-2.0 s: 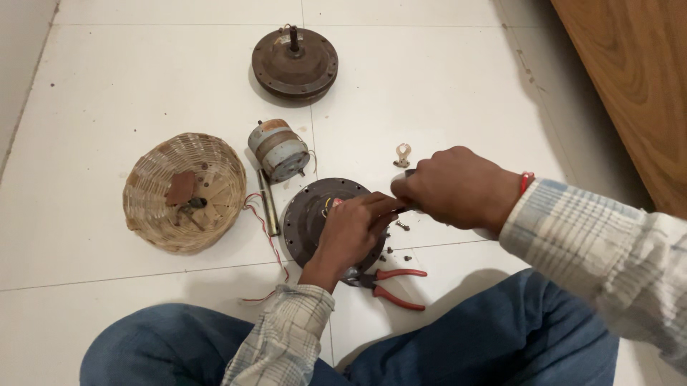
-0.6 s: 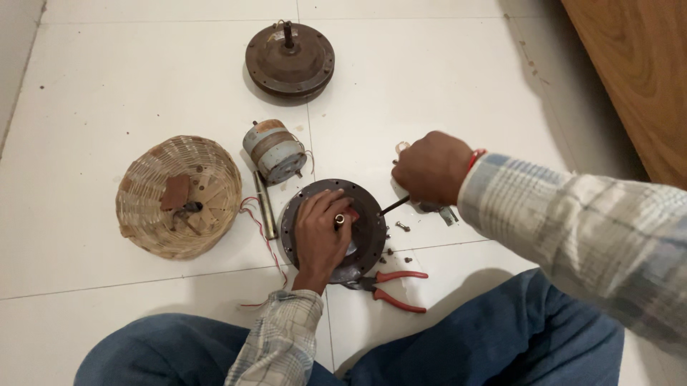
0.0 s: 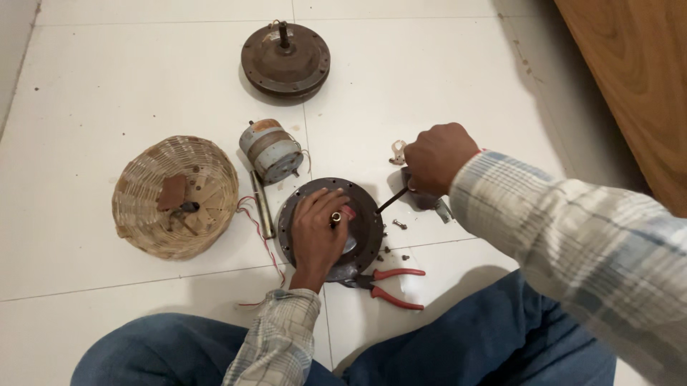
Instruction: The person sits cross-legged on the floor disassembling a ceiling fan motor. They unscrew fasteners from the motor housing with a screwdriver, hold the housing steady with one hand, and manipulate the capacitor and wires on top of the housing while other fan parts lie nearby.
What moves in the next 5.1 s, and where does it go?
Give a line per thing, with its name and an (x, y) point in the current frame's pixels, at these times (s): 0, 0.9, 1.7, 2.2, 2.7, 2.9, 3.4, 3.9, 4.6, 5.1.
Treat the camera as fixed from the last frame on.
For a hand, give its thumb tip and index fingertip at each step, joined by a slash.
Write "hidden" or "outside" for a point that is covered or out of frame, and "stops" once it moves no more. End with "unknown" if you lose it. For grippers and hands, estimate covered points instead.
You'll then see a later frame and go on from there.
black screwdriver: (404, 192) (395, 199) (405, 193) (431, 212) (388, 212) (377, 201) (372, 200) (375, 201) (380, 197) (381, 202)
left hand: (341, 212)/(345, 199) (347, 213)/(349, 199) (346, 211)/(347, 197) (346, 211)/(346, 197) (334, 227)/(322, 192) (298, 246)/(284, 221) (307, 270)/(307, 256) (298, 264)/(300, 255) (313, 257)/(316, 249) (308, 260)/(305, 252)
right hand: (417, 183)/(433, 175) (410, 188)/(418, 190) (418, 190)/(427, 187) (461, 229)/(460, 225) (383, 216)/(387, 206) (371, 219)/(374, 200) (361, 218)/(361, 208) (362, 221)/(368, 217) (378, 221)/(378, 212) (373, 225)/(381, 221)

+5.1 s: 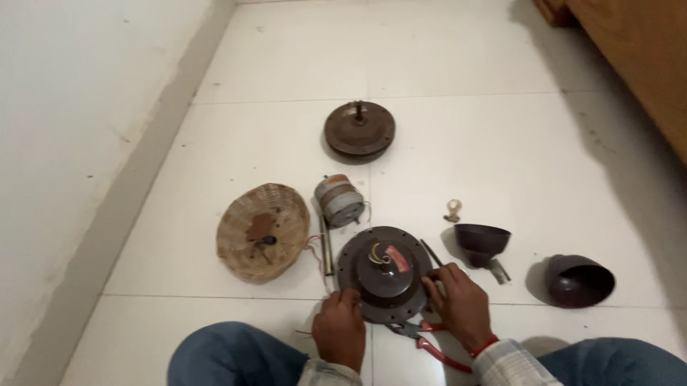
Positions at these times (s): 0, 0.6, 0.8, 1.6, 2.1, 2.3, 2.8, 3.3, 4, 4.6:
right hand: (425, 280)/(433, 277) (424, 285)/(430, 282) (425, 287)/(434, 287) (429, 296)/(436, 291) (432, 291)/(434, 283) (430, 292)/(434, 286) (433, 288)/(435, 284) (435, 289)/(431, 281) (434, 284)/(434, 279) (431, 285)/(438, 280)

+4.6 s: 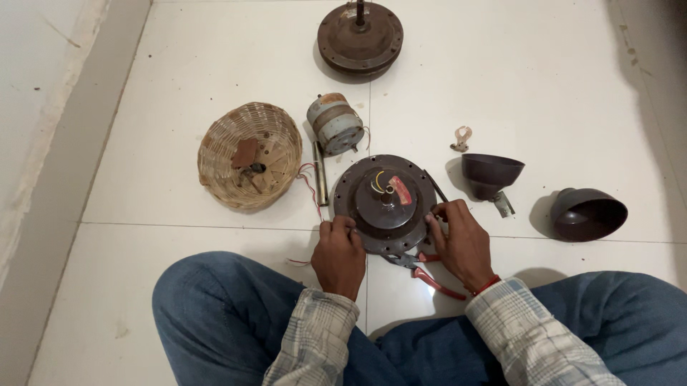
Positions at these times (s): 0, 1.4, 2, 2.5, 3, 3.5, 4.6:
black screwdriver: (439, 192) (440, 191) (440, 193) (441, 192) (440, 192) (450, 206) (465, 226)
left hand: (353, 230)/(350, 223) (357, 233)/(354, 227) (357, 232)/(353, 226) (360, 235)/(356, 229) (377, 241)/(369, 238) (385, 254)/(380, 244) (405, 249)/(400, 234)
right hand: (428, 217)/(436, 213) (434, 216)/(434, 208) (432, 214)/(435, 209) (435, 213)/(440, 209) (437, 219)/(436, 211) (456, 222)/(462, 211) (461, 257)/(457, 228)

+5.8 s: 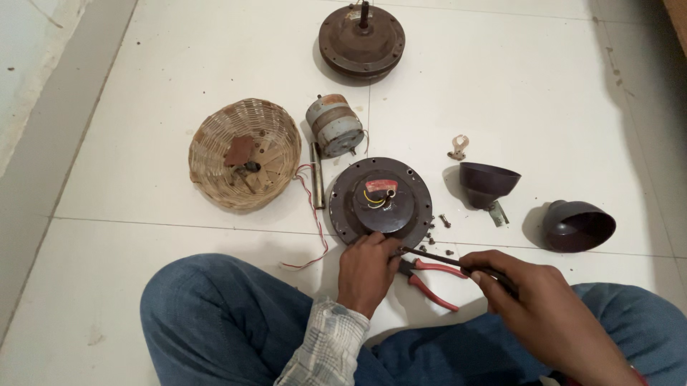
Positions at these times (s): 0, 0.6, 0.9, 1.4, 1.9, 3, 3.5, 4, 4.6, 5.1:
black screwdriver: (459, 265) (454, 265) (453, 259) (429, 251) (413, 240) (405, 245) (394, 248) (422, 240) (435, 246) (429, 244)
left hand: (397, 260)/(399, 245) (399, 258)/(400, 249) (398, 258)/(399, 248) (400, 258)/(399, 248) (390, 258)/(395, 246) (389, 255)/(396, 247) (383, 252)/(392, 246) (408, 253)/(411, 240) stops
right hand: (478, 281)/(467, 270) (472, 281)/(464, 272) (462, 272)/(459, 257) (439, 244)/(432, 230) (436, 204)/(428, 242) (421, 226)/(429, 249) (415, 228)/(424, 253) (452, 230)/(445, 255) (464, 239)/(441, 254) (449, 237)/(435, 239)

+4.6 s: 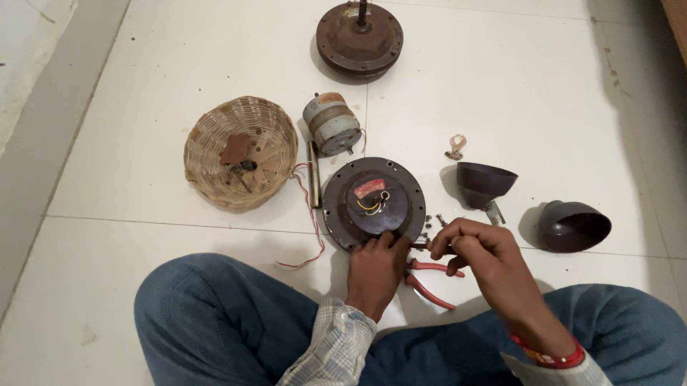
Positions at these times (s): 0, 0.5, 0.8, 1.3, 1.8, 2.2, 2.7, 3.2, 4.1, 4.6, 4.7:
black screwdriver: (432, 246) (426, 244) (433, 246) (417, 245) (424, 239) (415, 241) (411, 242) (418, 241) (438, 250) (437, 259) (441, 258)
left hand: (404, 252)/(405, 243) (409, 250)/(406, 241) (407, 256)/(405, 241) (401, 254)/(403, 244) (372, 215)/(351, 188) (374, 213)/(316, 193) (375, 216)/(319, 192) (373, 216)/(320, 190) (375, 220)/(323, 198) stops
right hand: (460, 239)/(438, 254) (445, 236)/(432, 238) (430, 250)/(448, 257) (422, 246)/(443, 254) (438, 234)/(452, 244) (431, 241)/(438, 236) (430, 233)/(436, 241) (440, 240)/(447, 247) (452, 259)/(466, 261) (468, 275)/(462, 259) (469, 269)/(461, 252)

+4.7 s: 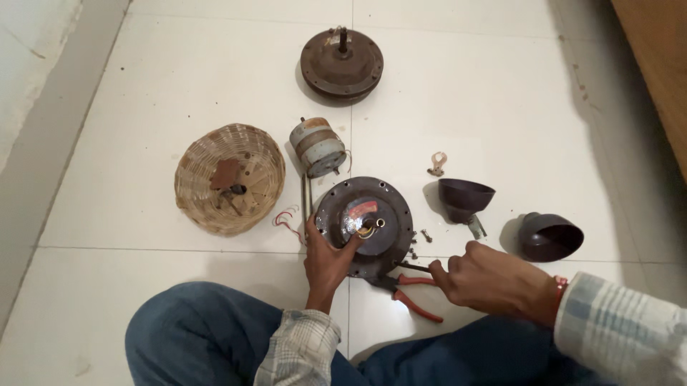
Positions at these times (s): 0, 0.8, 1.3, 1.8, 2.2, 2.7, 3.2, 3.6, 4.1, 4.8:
black screwdriver: (429, 270) (413, 262) (406, 257) (422, 255) (436, 254) (425, 255) (431, 249) (413, 258) (436, 252) (434, 249)
right hand: (456, 280)/(448, 263) (440, 269)/(452, 273) (436, 257)/(443, 262) (425, 268)/(426, 271) (453, 263)/(438, 236) (436, 253)/(442, 245) (435, 261)/(458, 253) (440, 261)/(442, 259) (450, 252)/(453, 251) (451, 247)/(459, 253)

